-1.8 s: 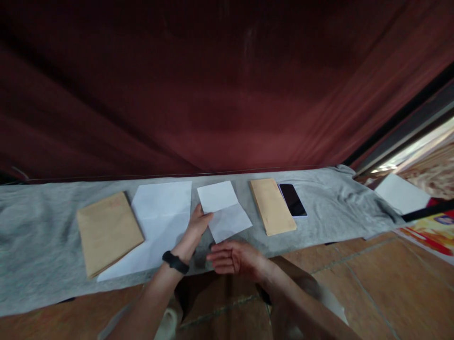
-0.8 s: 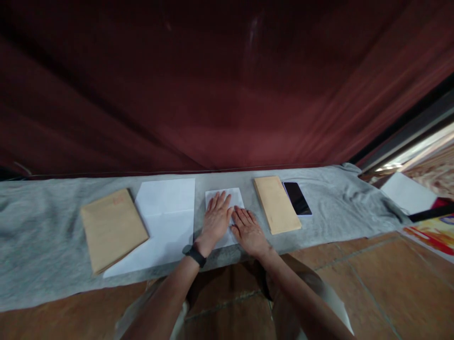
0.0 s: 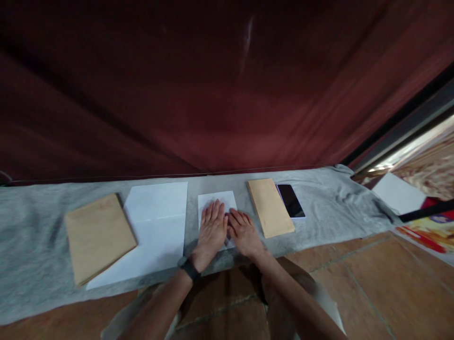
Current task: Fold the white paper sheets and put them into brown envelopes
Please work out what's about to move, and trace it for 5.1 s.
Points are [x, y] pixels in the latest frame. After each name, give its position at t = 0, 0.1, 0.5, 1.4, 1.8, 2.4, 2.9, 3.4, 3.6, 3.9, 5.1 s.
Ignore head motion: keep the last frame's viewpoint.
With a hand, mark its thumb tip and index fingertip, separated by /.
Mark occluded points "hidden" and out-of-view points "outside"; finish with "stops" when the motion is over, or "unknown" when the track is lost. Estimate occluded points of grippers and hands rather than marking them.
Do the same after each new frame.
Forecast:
left hand: [223, 217]/[220, 203] [226, 222]/[222, 208] [225, 229]/[223, 213] [211, 219]/[207, 204] [224, 238]/[222, 220] [217, 253]/[221, 235] [209, 245]/[218, 238] [208, 236]/[208, 237] [209, 232]/[207, 234] [203, 223]/[197, 232] [200, 216]/[202, 220]
right hand: [230, 228]/[226, 216] [235, 223]/[227, 213] [223, 213]/[220, 203] [223, 225]/[224, 209] [227, 226]/[228, 211] [232, 226]/[233, 211] [235, 226]/[230, 215] [240, 236]/[233, 233] [240, 227]/[238, 235] [239, 222]/[239, 226] [236, 213]/[240, 216]

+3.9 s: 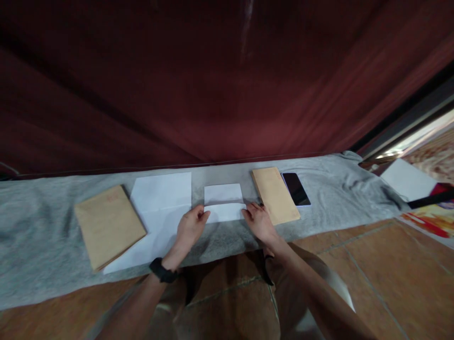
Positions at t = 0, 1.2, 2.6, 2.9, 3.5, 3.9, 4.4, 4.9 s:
left hand: [208, 213]/[203, 221] [205, 206]/[207, 210] [206, 199]/[206, 206] [205, 199]/[205, 204] [205, 199]/[204, 202] stops
right hand: [243, 211]/[243, 215] [241, 202]/[245, 205] [241, 197]/[244, 202] [240, 196]/[244, 201] [240, 197]/[245, 198] [230, 201]/[230, 192] [225, 206]/[226, 193] [225, 206]/[226, 193]

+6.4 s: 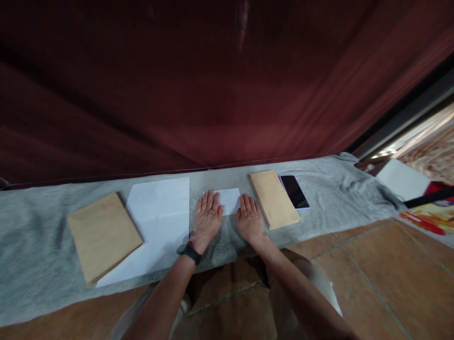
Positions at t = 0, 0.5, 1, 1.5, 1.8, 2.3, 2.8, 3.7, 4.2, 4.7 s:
left hand: [220, 208]/[217, 195] [220, 208]/[217, 194] [214, 208]/[207, 195] [230, 207]/[228, 196] [222, 208]/[216, 195] [220, 208]/[215, 195] [206, 204]/[202, 194] [210, 198]/[209, 201] [211, 212]/[208, 212] [209, 219]/[211, 218]
right hand: [240, 210]/[241, 197] [225, 216]/[227, 202] [231, 213]/[235, 199] [232, 214]/[234, 199] [231, 213]/[234, 199] [225, 214]/[225, 202] [226, 214]/[227, 201] [240, 198]/[237, 195] [245, 204]/[245, 192] [232, 207]/[228, 197]

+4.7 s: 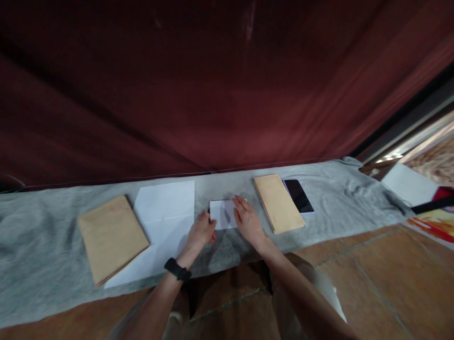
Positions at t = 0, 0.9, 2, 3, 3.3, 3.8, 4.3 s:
left hand: [214, 222]/[216, 221] [233, 215]/[227, 201] [220, 228]/[217, 213] [226, 237]/[226, 219] [226, 235]/[225, 219] [221, 217]/[217, 206] [215, 209]/[218, 204]
right hand: [237, 211]/[233, 200] [234, 218]/[232, 204] [235, 216]/[241, 202] [221, 222]/[218, 210] [223, 218]/[221, 207] [235, 216]/[237, 203] [241, 212]/[242, 199]

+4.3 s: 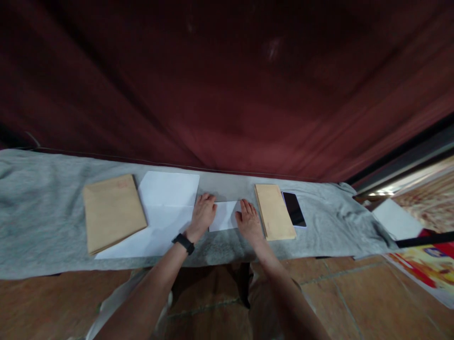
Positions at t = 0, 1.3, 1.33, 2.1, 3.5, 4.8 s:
small folded white paper: [224, 215] [220, 214] [220, 213] [221, 206] [226, 210] [225, 211]
left hand: [214, 205]/[218, 201] [216, 197]/[212, 198] [215, 197]/[211, 198] [215, 199]/[212, 197] [225, 229]/[226, 217] [228, 240]/[229, 223]
right hand: [238, 214]/[241, 202] [230, 219]/[230, 221] [230, 219]/[230, 221] [231, 217]/[232, 217] [232, 218]/[223, 210] [229, 216]/[230, 203]

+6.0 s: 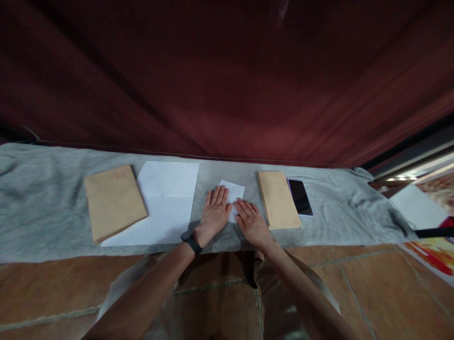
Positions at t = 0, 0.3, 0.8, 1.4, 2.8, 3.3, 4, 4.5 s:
small folded white paper: [229, 200] [227, 198] [226, 199] [226, 200] [228, 208] stops
left hand: [229, 205]/[228, 191] [234, 214]/[234, 199] [239, 228]/[238, 211] [238, 232]/[235, 212] [217, 224]/[224, 224] [215, 226]/[225, 215] [220, 219]/[216, 200] [230, 244]/[232, 225]
right hand: [237, 218]/[234, 204] [239, 212]/[236, 199] [241, 206]/[239, 194] [230, 206]/[227, 196] [254, 191]/[248, 184] [225, 221]/[223, 207] [235, 216]/[239, 200] [221, 224]/[215, 213]

